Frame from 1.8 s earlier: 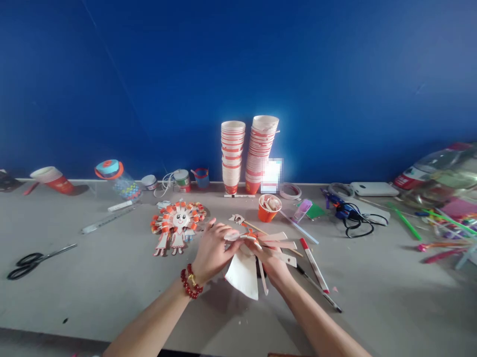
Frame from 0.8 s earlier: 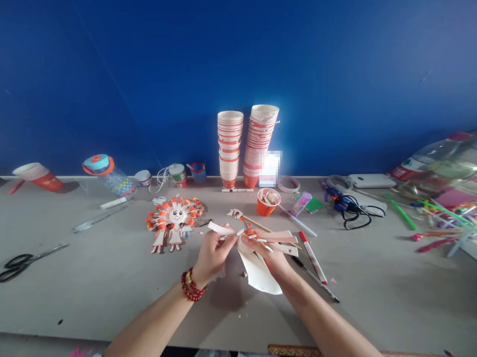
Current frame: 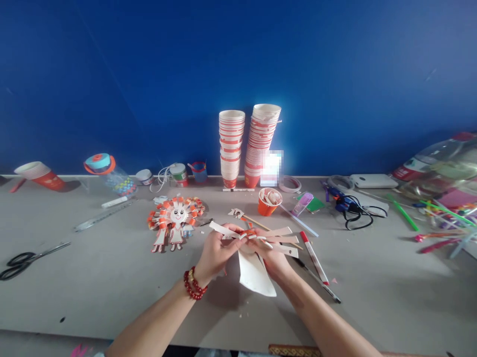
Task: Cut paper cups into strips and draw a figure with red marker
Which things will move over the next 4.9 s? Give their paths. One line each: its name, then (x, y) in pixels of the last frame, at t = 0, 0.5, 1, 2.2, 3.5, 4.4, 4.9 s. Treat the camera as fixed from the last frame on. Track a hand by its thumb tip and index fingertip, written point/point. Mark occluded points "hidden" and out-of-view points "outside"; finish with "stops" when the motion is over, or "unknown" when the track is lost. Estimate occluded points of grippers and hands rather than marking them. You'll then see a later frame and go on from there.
left hand: (245, 237)/(245, 234) (241, 235)/(244, 237) (240, 233)/(237, 244) (242, 234)/(243, 236) (242, 236)/(243, 232) (242, 235)/(245, 238) (243, 236)/(245, 231)

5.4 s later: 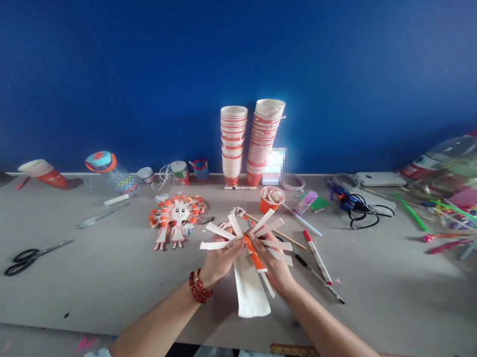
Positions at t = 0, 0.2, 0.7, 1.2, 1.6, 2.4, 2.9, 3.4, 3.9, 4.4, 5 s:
left hand: (247, 237)/(252, 233) (246, 238)/(251, 236) (245, 238)/(245, 234) (241, 233)/(242, 229) (243, 234)/(244, 231) (242, 234)/(241, 232) (242, 234)/(239, 230) stops
right hand: (251, 235)/(247, 231) (251, 232)/(247, 231) (253, 230)/(249, 234) (248, 236)/(242, 229) (246, 239)/(242, 232) (243, 241)/(240, 240) (242, 244)/(242, 249) (242, 241)/(241, 245) (248, 236)/(245, 236) (251, 234)/(249, 240) (252, 234)/(250, 236)

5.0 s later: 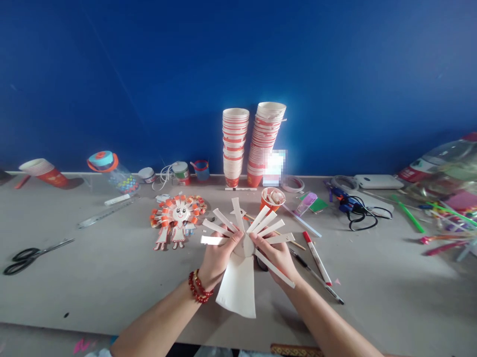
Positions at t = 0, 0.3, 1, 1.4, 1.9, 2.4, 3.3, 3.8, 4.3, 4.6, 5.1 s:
paper cup cut into radial strips: (244, 247) (245, 247) (245, 238) (246, 234) (245, 236) (244, 237) (239, 243) (243, 245) (244, 246) (237, 236) (244, 231)
left hand: (242, 232)/(241, 228) (242, 231)/(240, 227) (239, 230)/(241, 235) (226, 220)/(229, 222) (231, 222)/(234, 229) (235, 225)/(241, 231) (236, 226)/(239, 228) unknown

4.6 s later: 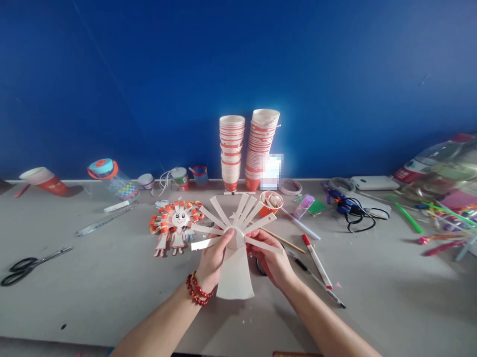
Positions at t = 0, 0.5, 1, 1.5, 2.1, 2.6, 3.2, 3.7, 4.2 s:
left hand: (233, 229)/(237, 233) (234, 230)/(237, 233) (239, 238)/(235, 234) (243, 240)/(243, 240) stops
right hand: (252, 241)/(249, 240) (254, 234)/(256, 239) (244, 242)/(243, 240) (244, 242)/(247, 250) (243, 246)/(244, 254) (241, 249)/(244, 256) (239, 249)/(248, 258) (238, 251)/(245, 261) (239, 251)/(243, 262)

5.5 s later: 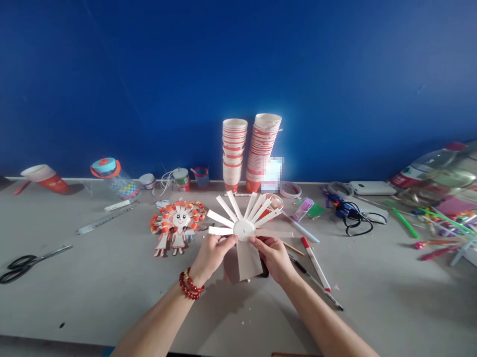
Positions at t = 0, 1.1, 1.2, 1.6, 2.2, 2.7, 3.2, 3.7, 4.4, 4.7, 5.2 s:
paper cup cut into radial strips: (244, 231) (250, 226) (251, 225) (247, 229) (249, 229) (245, 226) (237, 226) (253, 235) (255, 244) (235, 248) (222, 253)
small red-outlined paper body cutout: hidden (221, 237) (221, 237) (221, 237) (221, 237) (222, 237) (222, 236) (223, 236) (220, 239) (178, 235) (224, 285)
left hand: (239, 235)/(242, 237) (247, 248)/(244, 256) (247, 253)/(244, 261) (243, 241)/(246, 250) (246, 248)/(249, 253) (242, 251)/(240, 259) (214, 265)/(221, 251) (224, 231)/(223, 233) (220, 228)/(219, 229) (174, 218)/(173, 214) (222, 269)/(222, 272)
right hand: (251, 237)/(246, 237) (260, 232)/(260, 233) (261, 232)/(260, 232) (255, 237)/(248, 234) (250, 241)/(246, 246) (248, 245)/(245, 243) (245, 251)/(244, 248) (260, 264)/(259, 264) (259, 273)/(261, 273) (241, 277)/(240, 273) (238, 294)/(233, 289)

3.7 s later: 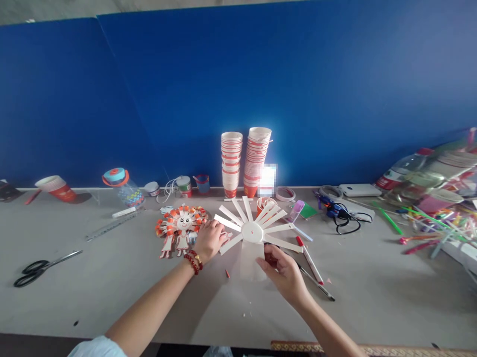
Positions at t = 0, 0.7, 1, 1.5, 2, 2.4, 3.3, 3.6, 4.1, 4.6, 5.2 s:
paper cup cut into radial strips: (252, 234) (254, 243) (235, 247) (224, 252) stops
small red-outlined paper body cutout: (224, 238) (222, 240) (184, 236) (226, 281) (225, 280) (228, 278) (229, 277) (228, 277) (229, 277) (227, 278) (224, 278)
left hand: (225, 233)/(225, 235) (222, 230)/(221, 231) (180, 220)/(180, 217) (224, 266)/(225, 269) (221, 265)/(223, 268) (216, 292)/(228, 281) (230, 315)/(228, 274) (229, 312)/(228, 273) (230, 311)/(229, 275) (219, 292)/(229, 276) (214, 289)/(230, 277)
right hand: (258, 259)/(258, 260) (258, 268)/(260, 269) (242, 273)/(241, 269) (239, 288)/(235, 284) (238, 292)/(233, 279) (238, 292)/(233, 282) (237, 298)/(235, 289) (238, 296)/(233, 286) stops

